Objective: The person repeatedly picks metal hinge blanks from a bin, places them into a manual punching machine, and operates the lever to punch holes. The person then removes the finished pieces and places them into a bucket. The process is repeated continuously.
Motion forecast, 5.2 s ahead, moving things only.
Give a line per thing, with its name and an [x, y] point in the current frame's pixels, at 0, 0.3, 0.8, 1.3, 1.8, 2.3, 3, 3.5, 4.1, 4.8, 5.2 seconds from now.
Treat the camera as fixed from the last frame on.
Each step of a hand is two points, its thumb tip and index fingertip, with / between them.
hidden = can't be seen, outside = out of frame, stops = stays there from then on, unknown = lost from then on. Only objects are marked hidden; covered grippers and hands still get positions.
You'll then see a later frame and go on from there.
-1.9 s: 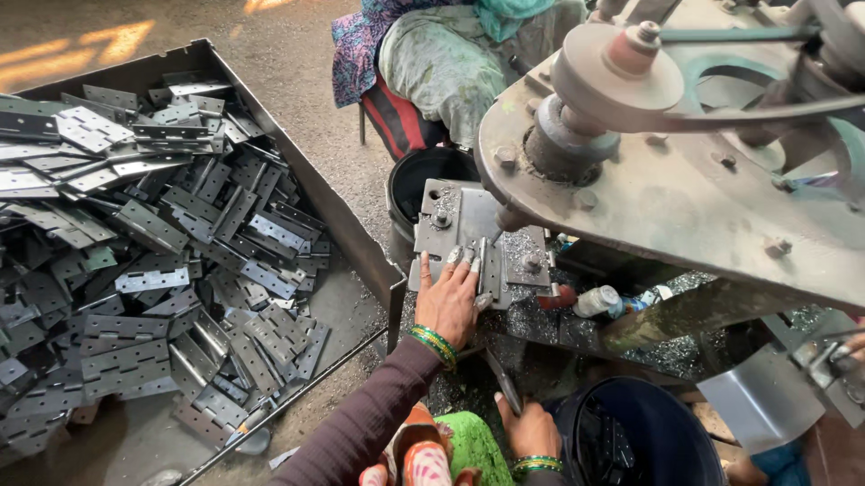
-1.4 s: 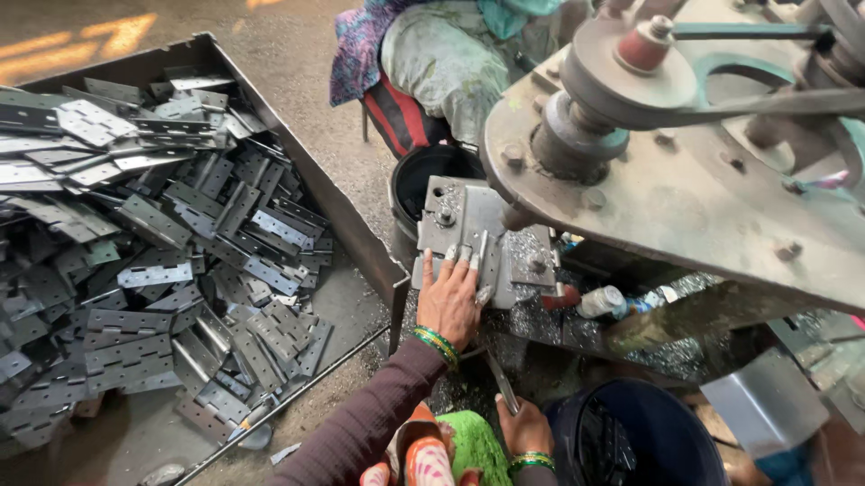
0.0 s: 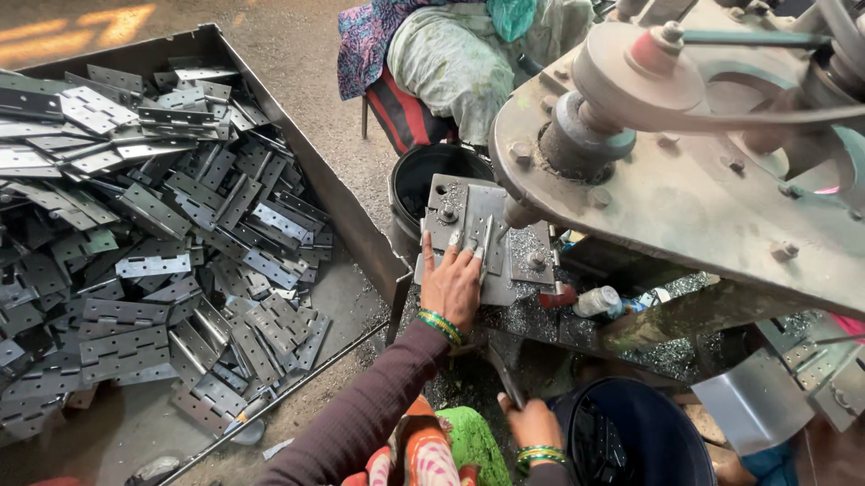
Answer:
steel hinge: [482, 246] [483, 240] [483, 243] [483, 241] [481, 228] [484, 229] [484, 231] [483, 222] [487, 235] [485, 213] [481, 182]
left hand: [471, 273]/[476, 255] [469, 267]/[473, 258] [471, 269]/[474, 260] [472, 267]/[473, 262] [468, 252]/[470, 247] [470, 264]/[474, 259] [471, 264]/[472, 253] [468, 246]/[470, 250] [473, 263]/[477, 258] [469, 250]/[475, 243] [490, 256]/[478, 218]
right hand: [500, 395]/[522, 419] [511, 392]/[520, 415] [515, 382]/[535, 399] [501, 396]/[518, 413] [502, 394]/[522, 420] [507, 396]/[523, 413] [497, 393]/[508, 400] [509, 395]/[523, 403] [512, 392]/[528, 402] [499, 401]/[511, 402] [509, 399]/[530, 392]

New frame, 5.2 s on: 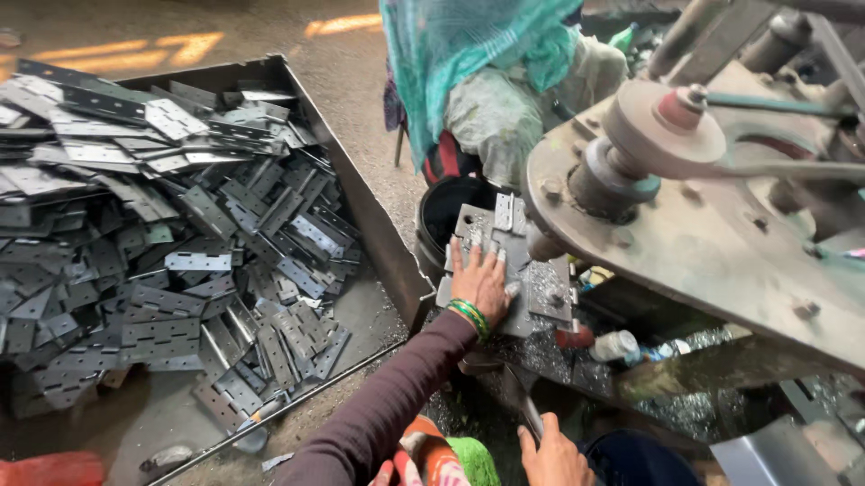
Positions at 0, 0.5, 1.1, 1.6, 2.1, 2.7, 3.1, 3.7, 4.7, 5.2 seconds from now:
steel hinge: hidden hidden [293, 333] [449, 319] [503, 300] [504, 291] [508, 290] [508, 291] [507, 274] [507, 277]
left hand: [511, 286]/[503, 249] [324, 377]/[330, 341] [303, 331]/[283, 303] [444, 334]/[440, 319] [506, 328]/[493, 285] [504, 322]/[498, 290] [501, 313]/[503, 284] [496, 319]/[503, 290] [496, 297]/[503, 274] [494, 307]/[501, 286]
right hand: [518, 433]/[539, 429] [411, 429]/[417, 418] [521, 416]/[533, 413] [522, 426]/[537, 423] [520, 423]/[541, 424] [517, 422]/[533, 436] [508, 423]/[527, 447] [508, 423]/[527, 451] [517, 425]/[535, 448] [524, 421]/[539, 437]

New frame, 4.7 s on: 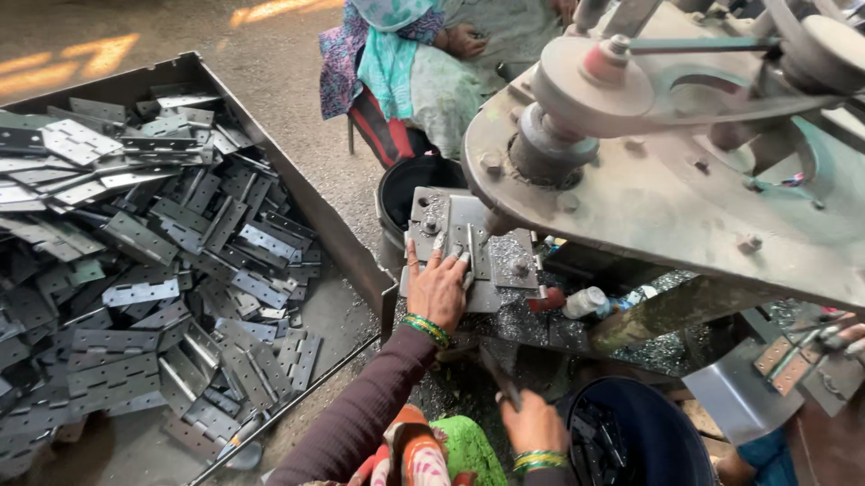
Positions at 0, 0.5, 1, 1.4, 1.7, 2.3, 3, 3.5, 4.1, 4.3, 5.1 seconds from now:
steel hinge: [468, 252] [469, 256] [467, 251] [467, 240] [466, 234] [469, 228] [467, 227] [462, 228] [479, 318] [471, 266] [463, 263]
left hand: [460, 277]/[464, 253] [460, 288]/[464, 266] [460, 279]/[461, 257] [456, 266]/[461, 247] [459, 261]/[460, 253] [459, 254]/[463, 252] [460, 254]/[459, 246] [468, 261]/[462, 219] [482, 326]/[484, 304] [479, 285]/[466, 266] [470, 293]/[457, 256]
right hand: [501, 397]/[522, 415] [506, 393]/[523, 406] [501, 399]/[517, 415] [491, 399]/[502, 410] [506, 400]/[522, 416] [508, 393]/[528, 406] [507, 400]/[524, 415] [502, 405]/[517, 413] [509, 397]/[526, 398] [510, 396]/[526, 399] [489, 391]/[507, 417]

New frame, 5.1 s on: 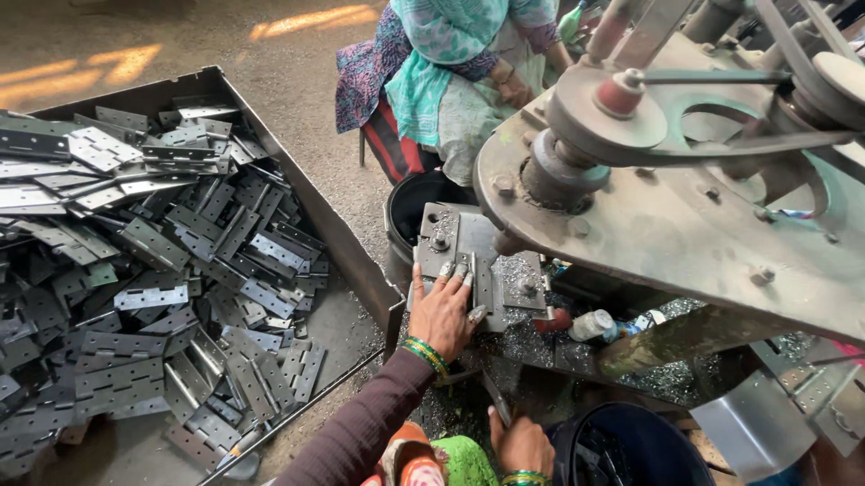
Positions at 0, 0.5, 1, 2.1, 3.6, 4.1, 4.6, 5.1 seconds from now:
metal machine lever: [493, 396] [499, 397] [509, 394] [511, 394] [505, 403] stops
steel hinge: [470, 282] [473, 288] [473, 273] [473, 264] [442, 241] hidden hidden hidden
steel hinge: hidden hidden hidden hidden hidden hidden [262, 331] [471, 301]
left hand: [477, 312]/[465, 274] [477, 313]/[467, 284] [474, 299]/[470, 266] [464, 294]/[467, 275] [476, 303]/[470, 268] [270, 408]/[260, 367] [276, 352]/[279, 356] [466, 302]/[452, 277]
right hand: [492, 412]/[509, 440] [496, 415]/[515, 432] stops

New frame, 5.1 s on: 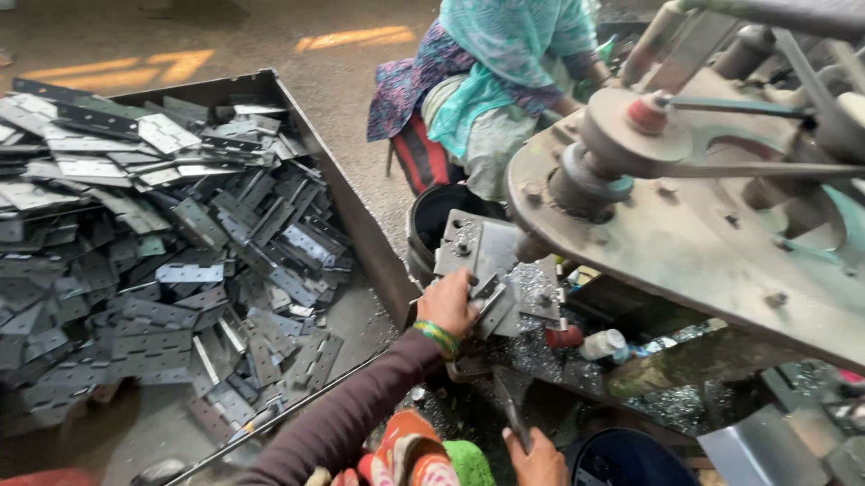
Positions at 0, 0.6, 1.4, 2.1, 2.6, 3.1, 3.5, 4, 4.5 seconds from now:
steel hinge: [488, 302] [496, 294] [489, 289] [494, 278] [495, 262] [495, 248] [493, 249] [511, 333] [495, 299]
left hand: [483, 303]/[472, 278] [504, 326]/[491, 285] [481, 314]/[482, 290] [485, 303]/[490, 280] [484, 290]/[491, 271] [488, 274]/[489, 264] [490, 282]/[490, 248] [481, 340]/[497, 327] [517, 342]/[512, 313]
right hand: [505, 430]/[517, 441] [512, 420]/[530, 423] [493, 421]/[501, 446] [497, 428]/[509, 447] [494, 419]/[506, 447] [502, 422]/[513, 442] [507, 429]/[522, 455] [513, 427]/[531, 438] [512, 428]/[528, 442]

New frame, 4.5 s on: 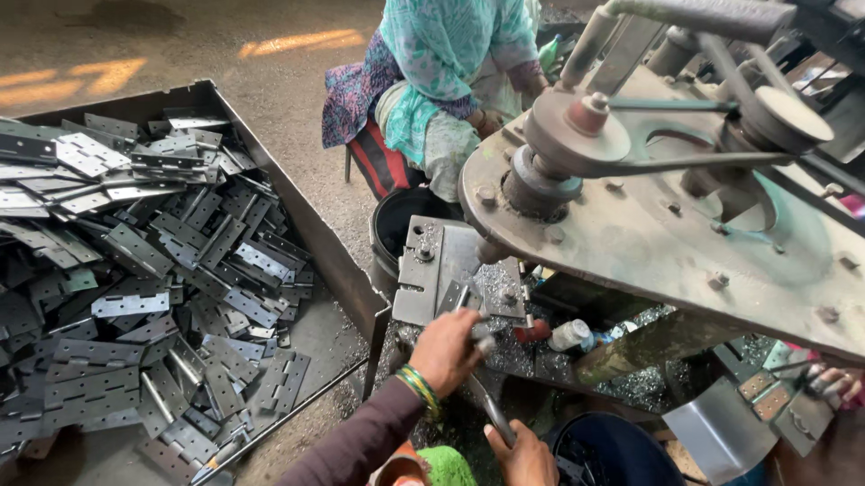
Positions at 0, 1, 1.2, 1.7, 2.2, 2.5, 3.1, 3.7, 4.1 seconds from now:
steel hinge: [461, 304] [457, 297] [454, 294] [459, 281] [458, 283] [458, 281] [458, 267] [458, 263] [459, 253]
left hand: [485, 345]/[479, 316] [456, 331]/[447, 303] [450, 323]/[449, 296] [448, 307]/[450, 287] [447, 315]/[451, 291] [446, 313]/[452, 293] [447, 294]/[453, 280] [448, 289]/[451, 288] [448, 275]/[452, 275]
right hand: [488, 429]/[505, 441] [485, 418]/[502, 434] [468, 420]/[481, 436] [483, 422]/[500, 446] [487, 420]/[505, 432] [472, 422]/[492, 436] [476, 427]/[494, 444] [480, 428]/[502, 448] [487, 420]/[504, 432]

